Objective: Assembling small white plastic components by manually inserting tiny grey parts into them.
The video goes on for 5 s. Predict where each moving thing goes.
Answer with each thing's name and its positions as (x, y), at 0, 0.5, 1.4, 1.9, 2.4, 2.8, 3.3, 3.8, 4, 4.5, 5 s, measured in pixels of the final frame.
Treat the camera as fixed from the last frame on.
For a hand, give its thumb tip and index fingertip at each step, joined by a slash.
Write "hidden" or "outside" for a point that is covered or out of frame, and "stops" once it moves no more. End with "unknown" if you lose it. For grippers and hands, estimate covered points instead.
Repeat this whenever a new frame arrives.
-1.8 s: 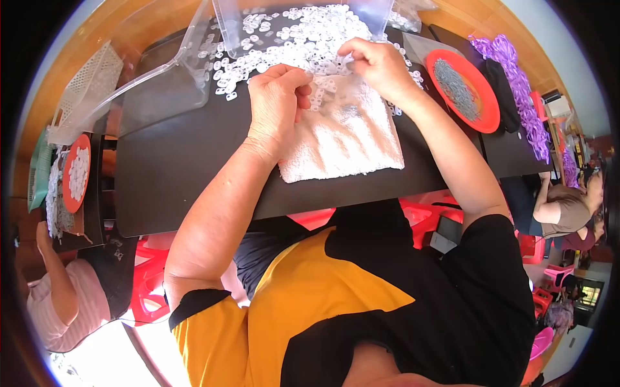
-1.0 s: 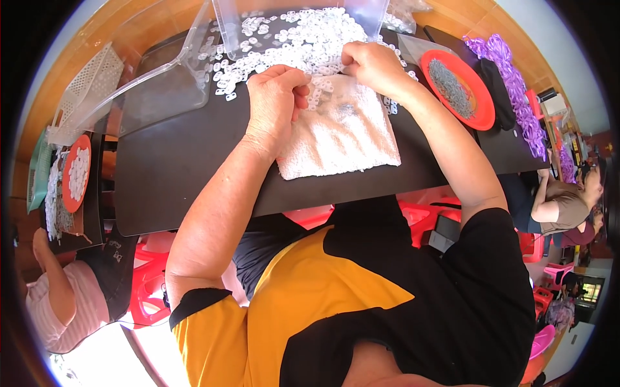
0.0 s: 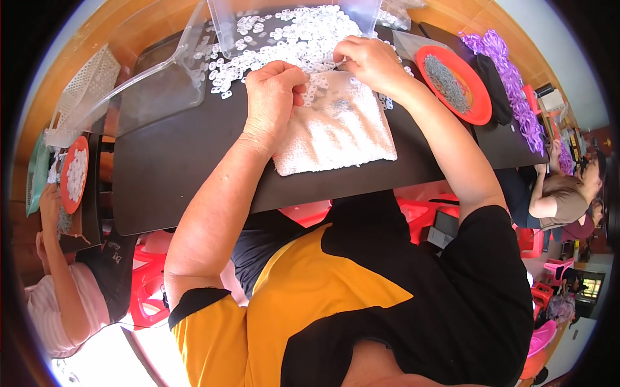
small white plastic base piece: hidden hidden (318, 75) (317, 76) (319, 77) (326, 74) (326, 82) (328, 77) (328, 78) (330, 83) (330, 86)
small white plastic cover piece: hidden hidden (346, 64) (329, 69) (324, 74) (326, 72) (327, 80) (329, 76) (329, 77) (331, 81) (330, 84)
left hand: (305, 76)/(305, 78) (308, 78)/(308, 82) (317, 77)/(317, 80) (316, 79)/(314, 80) (318, 79)/(316, 82) (331, 79)/(322, 71) (338, 91)/(327, 73) (339, 89)/(330, 69) (325, 87)/(323, 65) (338, 95)/(330, 75) (345, 98)/(336, 81)
right hand: (351, 64)/(341, 61) (376, 74)/(370, 69) (344, 65)/(345, 64) (334, 68)/(328, 72) (327, 70)/(326, 77) (335, 64)/(332, 76) (336, 71)/(332, 86) (340, 72)/(332, 83) (339, 74)/(336, 83) (341, 76)/(338, 87) (337, 75)/(333, 93)

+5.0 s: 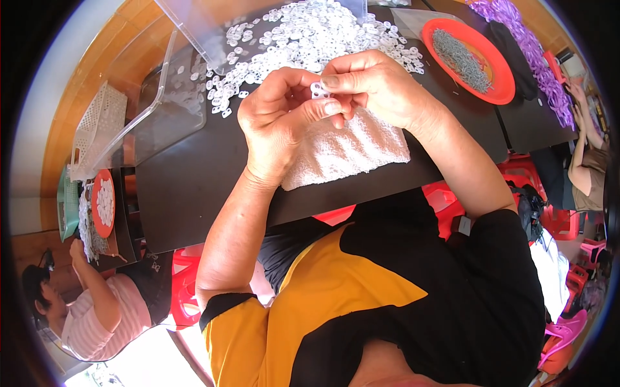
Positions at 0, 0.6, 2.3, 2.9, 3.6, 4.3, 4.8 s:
left hand: (336, 103)/(322, 86) (340, 112)/(323, 99) (295, 76)/(292, 75) (307, 79)/(310, 83) (303, 80)/(306, 80) (301, 78)/(304, 77) (297, 77)/(298, 74)
right hand: (324, 78)/(326, 97) (325, 90)/(331, 108) (333, 58)/(335, 56) (359, 67)/(356, 67) (346, 88)/(344, 86) (323, 71)/(317, 67) (317, 73)/(312, 69)

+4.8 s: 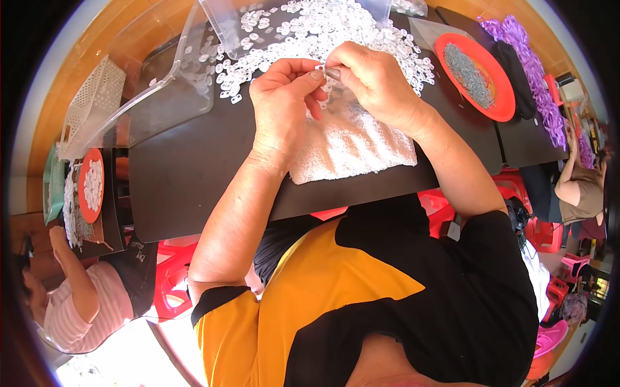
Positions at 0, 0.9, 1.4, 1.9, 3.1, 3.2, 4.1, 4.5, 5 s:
small white plastic base piece: (320, 69) (321, 68) (319, 69) (320, 69) (300, 68) (298, 67) hidden hidden hidden
left hand: (318, 71)/(318, 68) (317, 70)/(319, 71) (317, 72)/(317, 69) (319, 72)/(318, 71) (301, 70)/(300, 68) (298, 70)/(297, 68) (301, 76)/(304, 75) (309, 77)/(309, 76) (310, 76)/(311, 74)
right hand: (338, 70)/(334, 66) (342, 67)/(338, 62) (339, 67)/(338, 63) (338, 68)/(338, 65) (358, 65)/(347, 61) (355, 67)/(345, 65) (353, 39)/(355, 26) (290, 29)/(302, 11) (308, 4)/outside

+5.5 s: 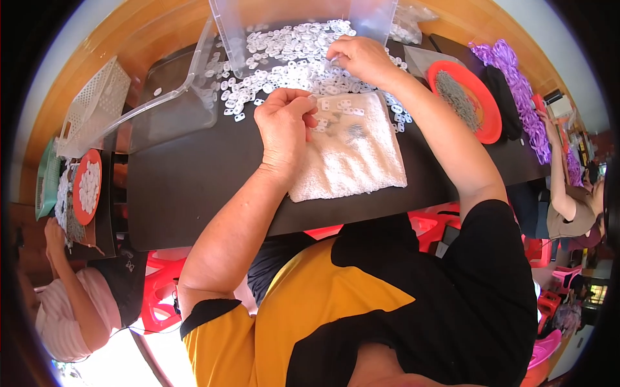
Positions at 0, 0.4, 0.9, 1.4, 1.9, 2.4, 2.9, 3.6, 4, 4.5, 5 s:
small white plastic base piece: hidden hidden hidden hidden hidden hidden hidden (323, 98) (332, 96) (341, 109) (339, 115)
small white plastic cover piece: hidden hidden hidden hidden hidden (375, 115) (369, 114) (329, 93) (333, 93) (340, 107) (338, 113)
left hand: (311, 101)/(310, 99) (309, 101)/(309, 99) (307, 101)/(309, 99) (308, 101)/(309, 99) (307, 101)/(309, 100) (309, 100)/(310, 100) (316, 100)/(314, 96) (319, 101)/(315, 98) (332, 100)/(325, 93) (349, 120)/(337, 100) (349, 125)/(339, 108)
right hand: (340, 62)/(331, 55) (328, 73)/(316, 68) (331, 73)/(325, 70) (382, 88)/(375, 81) (363, 101)/(364, 98) (386, 112)/(378, 108) (375, 114)/(374, 110) (334, 91)/(336, 93) (344, 90)/(339, 87) (349, 96)/(344, 95) (343, 108)/(348, 124)

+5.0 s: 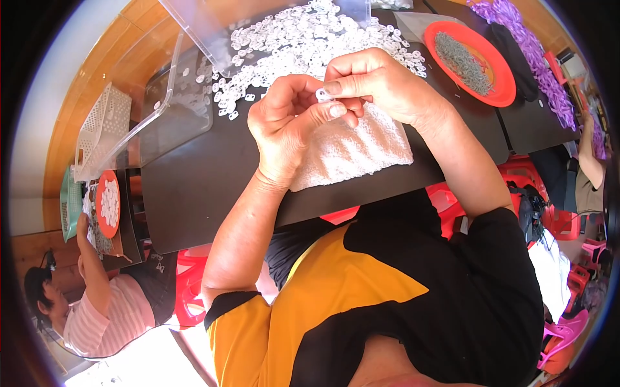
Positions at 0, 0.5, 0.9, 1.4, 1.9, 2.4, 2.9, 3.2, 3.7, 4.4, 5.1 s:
small white plastic base piece: (323, 96) (318, 100) (218, 71) hidden hidden hidden hidden hidden hidden hidden hidden
small white plastic cover piece: (323, 94) (318, 99) (217, 71) hidden hidden hidden hidden hidden hidden hidden hidden
left hand: (336, 104)/(322, 89) (336, 105)/(318, 93) (229, 72)/(215, 66) (193, 57)/(179, 52) (305, 91)/(303, 92) (310, 92)/(304, 90) (314, 118)/(315, 111) (319, 112)/(316, 111) (305, 89)/(310, 97) (299, 83)/(305, 88) (303, 100)/(299, 96)
right hand: (324, 88)/(335, 104) (320, 91)/(331, 107) (346, 80)/(349, 84) (338, 93)/(334, 93) (335, 90)/(331, 91) (339, 85)/(335, 85) (341, 90)/(337, 92) (337, 80)/(334, 79) (323, 95)/(318, 88) (320, 80)/(317, 76) (323, 73)/(322, 72)

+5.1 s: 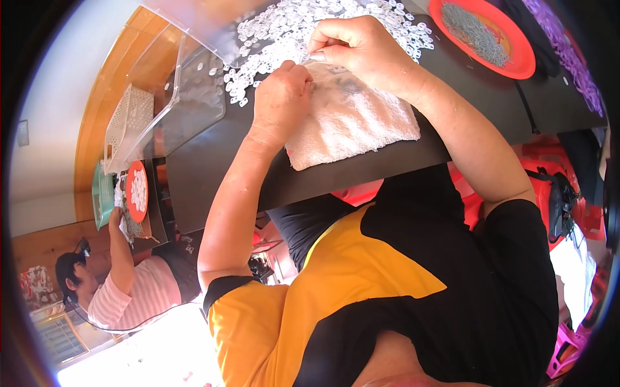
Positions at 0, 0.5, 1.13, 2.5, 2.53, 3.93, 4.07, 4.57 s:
left hand: (310, 83)/(306, 79) (303, 61)/(306, 60) (304, 66)/(305, 64) (304, 66)/(304, 65) (304, 67)/(305, 66) (304, 69)/(308, 74) stops
right hand: (320, 54)/(320, 54) (322, 54)/(323, 56) (329, 57)/(325, 57) (318, 62)/(319, 61) (318, 61)/(319, 60) (325, 62)/(314, 59) (325, 64)/(318, 63) (340, 35)/(342, 35)

